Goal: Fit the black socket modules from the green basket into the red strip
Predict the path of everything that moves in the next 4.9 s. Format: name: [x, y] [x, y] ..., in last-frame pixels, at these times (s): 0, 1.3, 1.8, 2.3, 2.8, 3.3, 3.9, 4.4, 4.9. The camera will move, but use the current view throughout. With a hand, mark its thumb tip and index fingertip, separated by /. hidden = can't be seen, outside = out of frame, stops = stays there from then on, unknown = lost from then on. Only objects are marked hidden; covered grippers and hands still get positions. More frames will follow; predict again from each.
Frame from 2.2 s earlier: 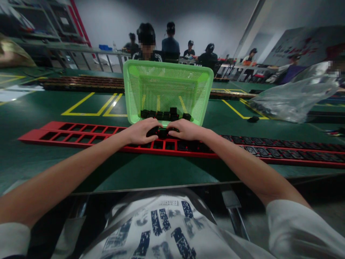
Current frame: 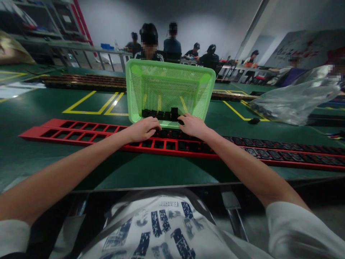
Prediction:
black socket module: [182, 121] [171, 140] [170, 142] stops
left hand: [155, 130]/[159, 132] [155, 130]/[159, 133] [155, 129]/[159, 133] [155, 129]/[159, 133] [155, 129]/[159, 133] [153, 122]/[157, 122] [150, 123]/[154, 117] [149, 123]/[150, 120] [151, 123]/[149, 118]
right hand: [180, 124]/[178, 119] [168, 140]/[170, 135] [168, 139]/[166, 139] [171, 137]/[166, 139] [171, 137]/[166, 138] [172, 138]/[164, 140] [170, 140]/[163, 141] [170, 132]/[165, 130] [170, 132]/[165, 131]

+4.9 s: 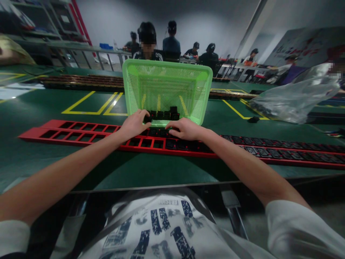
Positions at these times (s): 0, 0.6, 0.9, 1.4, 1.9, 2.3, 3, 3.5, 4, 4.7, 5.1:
black socket module: [147, 118] [145, 118] [146, 115] [156, 138] [157, 142] stops
left hand: [150, 123]/[149, 118] [149, 121]/[144, 121] [150, 119]/[147, 118] [156, 138]/[154, 137] [157, 144]/[155, 142] [156, 144]/[158, 141] [158, 138]/[158, 140] [159, 137]/[160, 138] [161, 135]/[160, 135] stops
right hand: [169, 132]/[165, 130] [170, 132]/[166, 133] [170, 132]/[166, 133] [171, 131]/[167, 132] [171, 131]/[167, 133] [170, 131]/[168, 133] [170, 131]/[168, 134] [171, 128]/[168, 131] [175, 127]/[172, 122] [176, 127]/[173, 120] [175, 125]/[172, 119]

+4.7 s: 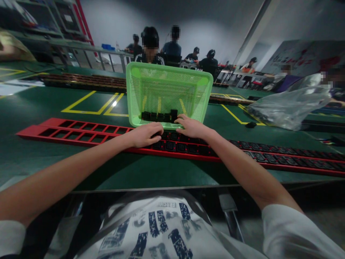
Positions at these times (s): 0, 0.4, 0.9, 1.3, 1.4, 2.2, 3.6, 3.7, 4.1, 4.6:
black socket module: [174, 113] [174, 116] [175, 123] [176, 123] [176, 123] [170, 128] [152, 138] [150, 138] [150, 140] [149, 144]
left hand: [161, 137]/[160, 137] [161, 137]/[160, 137] [161, 137]/[160, 137] [161, 137]/[160, 137] [161, 136]/[160, 136] [160, 134]/[168, 126] [155, 144]/[154, 139] [154, 143]/[153, 138] [155, 145]/[155, 140] [150, 148]/[154, 144]
right hand: [176, 129]/[173, 122] [175, 127]/[172, 122] [175, 129]/[170, 124] [175, 127]/[171, 124] [175, 128]/[172, 125] [173, 127]/[169, 125] [174, 132]/[168, 134] stops

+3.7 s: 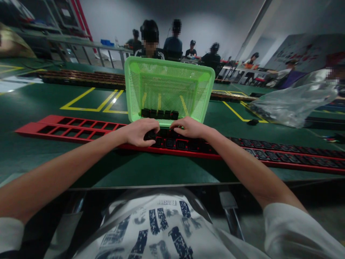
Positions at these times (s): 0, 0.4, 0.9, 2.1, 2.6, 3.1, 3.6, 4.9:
long red slotted strip: [177, 142] [177, 142] [177, 142] [177, 142] [182, 143] [190, 143] [192, 143] [192, 143]
black socket module: [150, 135] [150, 138] [150, 142] hidden hidden [162, 144] stops
left hand: [154, 141]/[154, 135] [156, 142]/[155, 137] [150, 146]/[154, 142] [162, 135]/[166, 129] [163, 131]/[164, 129] [155, 120]/[153, 119] [156, 125]/[154, 122] [155, 126]/[154, 124]
right hand: [174, 130]/[168, 131] [173, 132]/[169, 133] [173, 132]/[170, 133] [172, 132]/[170, 133] [163, 156]/[163, 132] [177, 158]/[169, 132] [173, 127]/[173, 120] [171, 126]/[170, 122]

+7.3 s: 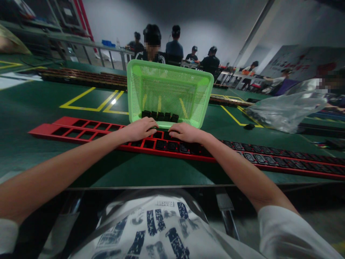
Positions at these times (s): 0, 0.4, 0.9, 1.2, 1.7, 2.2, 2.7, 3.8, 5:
black socket module: [175, 118] [175, 118] [175, 118] [175, 118] [175, 118] [175, 118] [175, 118] [177, 122] [177, 127]
left hand: [156, 130]/[158, 129] [157, 131]/[157, 133] [156, 130]/[152, 135] [155, 131]/[151, 135] [156, 132]/[158, 133] [152, 125]/[153, 127] [153, 127]/[148, 133] [153, 125]/[151, 126] [157, 134]/[158, 132]
right hand: [168, 134]/[168, 136] [173, 121]/[182, 131] [171, 123]/[179, 132] [178, 115]/[187, 125] [166, 133]/[167, 135] [173, 117]/[174, 124] [176, 112]/[179, 130] [175, 122]/[180, 128] [176, 128]/[176, 125]

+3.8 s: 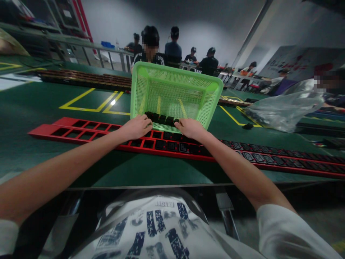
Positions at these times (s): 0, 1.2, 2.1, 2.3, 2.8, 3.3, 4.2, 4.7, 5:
black socket module: [177, 122] [177, 127] [176, 127] [176, 127] [176, 126] [177, 126] [176, 127] [172, 128] [166, 129]
left hand: [153, 126]/[151, 126] [156, 134]/[158, 133] [150, 133]/[164, 133] [150, 133]/[164, 133] [150, 132]/[164, 132] [150, 131]/[163, 131] [148, 133]/[160, 132] [152, 130]/[161, 128] [160, 135]/[166, 124]
right hand: [174, 122]/[179, 128] [176, 128]/[176, 125] [175, 128]/[176, 125] [175, 128]/[176, 125] [174, 127]/[175, 125] [173, 127]/[174, 124] [173, 128]/[173, 125] [169, 130]/[167, 125] [166, 134]/[167, 127]

